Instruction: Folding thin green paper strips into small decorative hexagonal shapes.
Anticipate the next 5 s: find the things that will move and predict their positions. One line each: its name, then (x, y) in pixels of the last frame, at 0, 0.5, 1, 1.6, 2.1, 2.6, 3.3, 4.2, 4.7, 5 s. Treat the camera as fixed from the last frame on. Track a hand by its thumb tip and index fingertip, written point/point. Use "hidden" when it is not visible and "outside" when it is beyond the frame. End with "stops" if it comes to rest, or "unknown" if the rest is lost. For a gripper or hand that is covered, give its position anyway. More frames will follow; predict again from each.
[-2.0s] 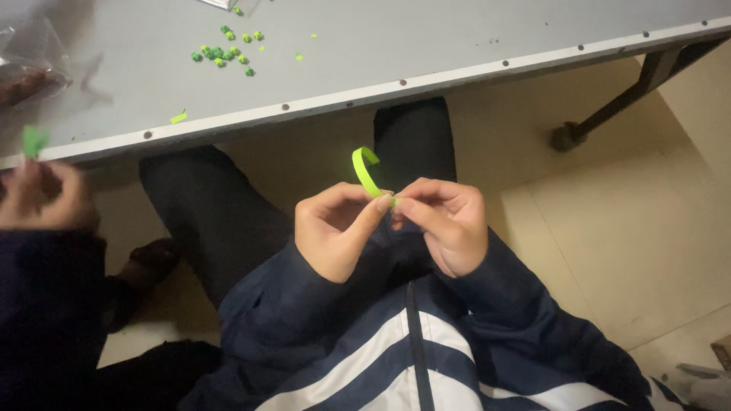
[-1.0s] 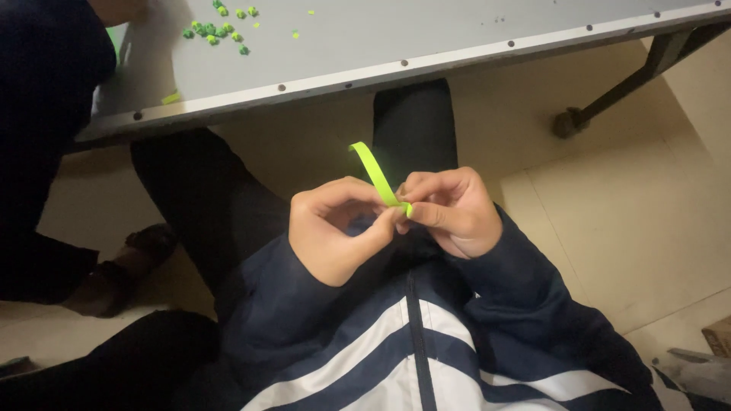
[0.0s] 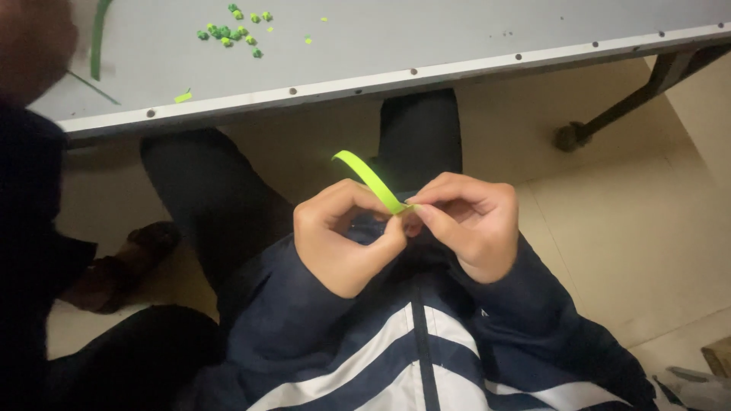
lime green paper strip: (375, 184) (371, 184) (381, 184) (386, 184) (407, 179) (422, 180) (425, 246) (406, 220) (400, 221) (397, 220)
left hand: (412, 216)/(401, 212) (401, 213)/(391, 209) (418, 220)/(410, 214) (403, 215)/(402, 207) (417, 235)/(412, 209) (412, 222)/(406, 214) (394, 206)/(403, 200) (398, 226)/(402, 196) (397, 219)/(403, 203) (400, 218)/(409, 203)
right hand: (412, 210)/(411, 205) (436, 190)/(424, 197) (413, 219)/(410, 211) (412, 220)/(417, 205) (415, 224)/(425, 218) (437, 208)/(412, 200) (404, 228)/(409, 199) (406, 221)/(408, 217) stops

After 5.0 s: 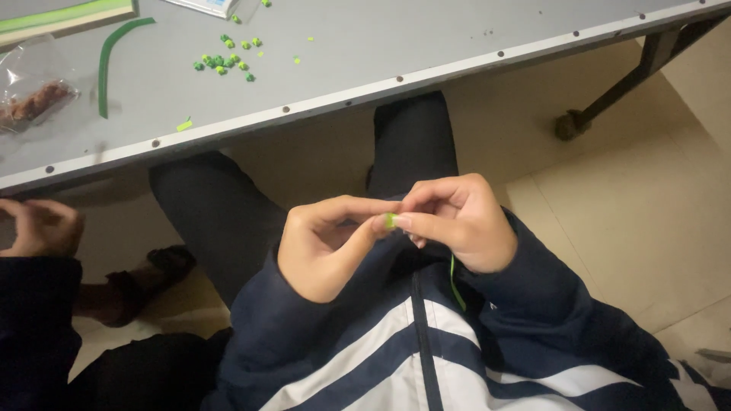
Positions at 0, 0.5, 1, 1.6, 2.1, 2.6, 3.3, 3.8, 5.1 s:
left hand: (392, 219)/(399, 204) (395, 242)/(400, 215) (393, 220)/(394, 206) (389, 214)/(392, 206) (387, 224)/(390, 198) (384, 219)/(384, 197) (381, 199)/(383, 195) (380, 204)/(381, 197) (386, 212)/(387, 200)
right hand: (399, 221)/(399, 219) (405, 231)/(400, 228) (398, 227)/(394, 226) (381, 219)/(391, 211) (387, 218)/(388, 216) (396, 221)/(390, 219) (389, 218)/(388, 214) stops

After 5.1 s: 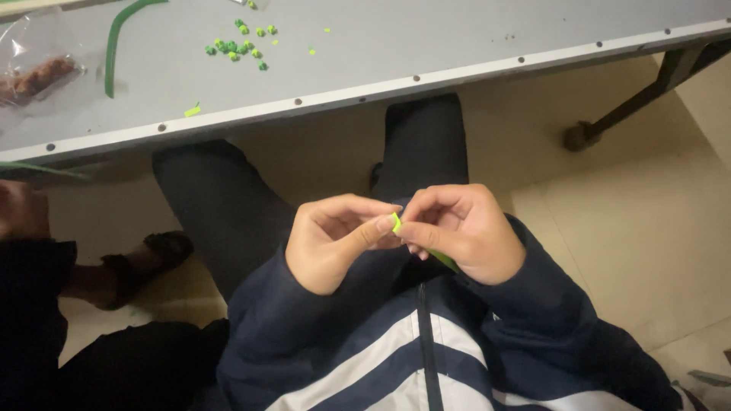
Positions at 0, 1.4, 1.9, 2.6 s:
left hand: (398, 220)/(399, 207) (398, 236)/(400, 217) (400, 212)/(402, 206) (400, 213)/(402, 209)

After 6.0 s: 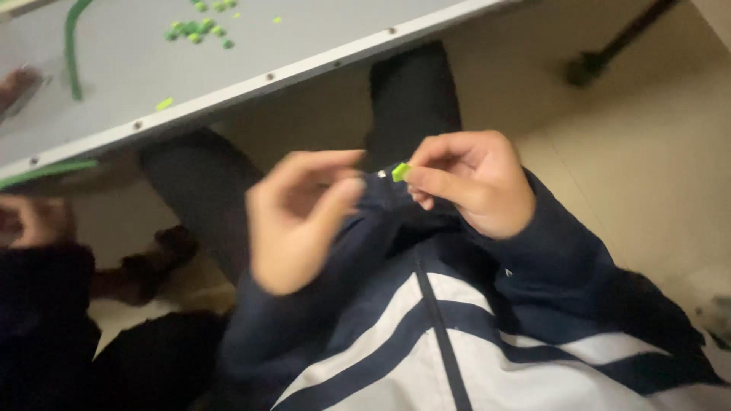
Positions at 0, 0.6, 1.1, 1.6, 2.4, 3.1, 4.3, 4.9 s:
lime green paper strip: (401, 172) (386, 186) (383, 185) (388, 202) (385, 190) (385, 193) (380, 188) (377, 188)
left hand: (351, 184)/(350, 163) (384, 183)/(386, 169) (377, 181)/(378, 176) (379, 193)/(391, 192) (379, 192)/(386, 190) (381, 196)/(389, 185) (379, 188)/(385, 174) (378, 194)/(385, 171)
right hand: (405, 172)/(410, 182) (388, 191)/(395, 188) (387, 192)/(392, 182) (387, 202)/(399, 193) (388, 193)/(389, 185) (385, 203)/(396, 192) (382, 197)/(389, 191) (379, 191)/(383, 188)

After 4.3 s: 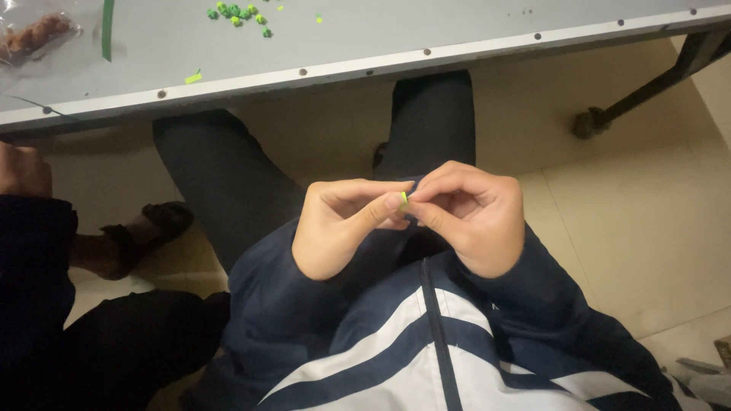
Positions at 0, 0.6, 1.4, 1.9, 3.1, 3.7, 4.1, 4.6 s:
lime green paper strip: (403, 198) (402, 197) (410, 200) (412, 205) (417, 216) (414, 218) stops
left hand: (403, 198)/(410, 185) (402, 203)/(411, 182) (403, 202)/(402, 175) (408, 210)/(404, 200) (410, 219)/(405, 218) (404, 225)/(397, 218) (407, 222)/(398, 217) (407, 227)/(404, 221)
right hand: (405, 206)/(413, 202) (404, 201)/(410, 198) (407, 206)/(413, 192) (405, 210)/(414, 199) (402, 218)/(414, 204) (402, 216)/(416, 209) (397, 221)/(418, 209) (400, 226)/(417, 213)

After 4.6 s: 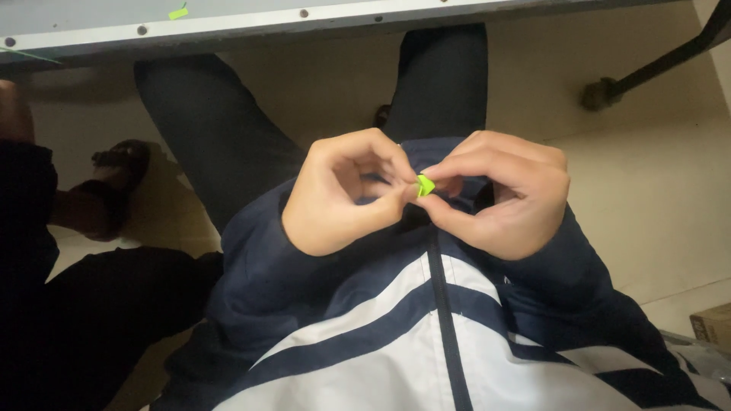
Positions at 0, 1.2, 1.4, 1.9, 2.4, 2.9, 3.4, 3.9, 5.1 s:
right hand: (406, 188)/(427, 174) (402, 199)/(427, 182) (399, 200)/(425, 181) (401, 194)/(429, 177) (405, 191)/(429, 175) (406, 182)/(426, 176) (410, 185)/(429, 176) (414, 173)/(418, 164) (428, 192)/(440, 172)

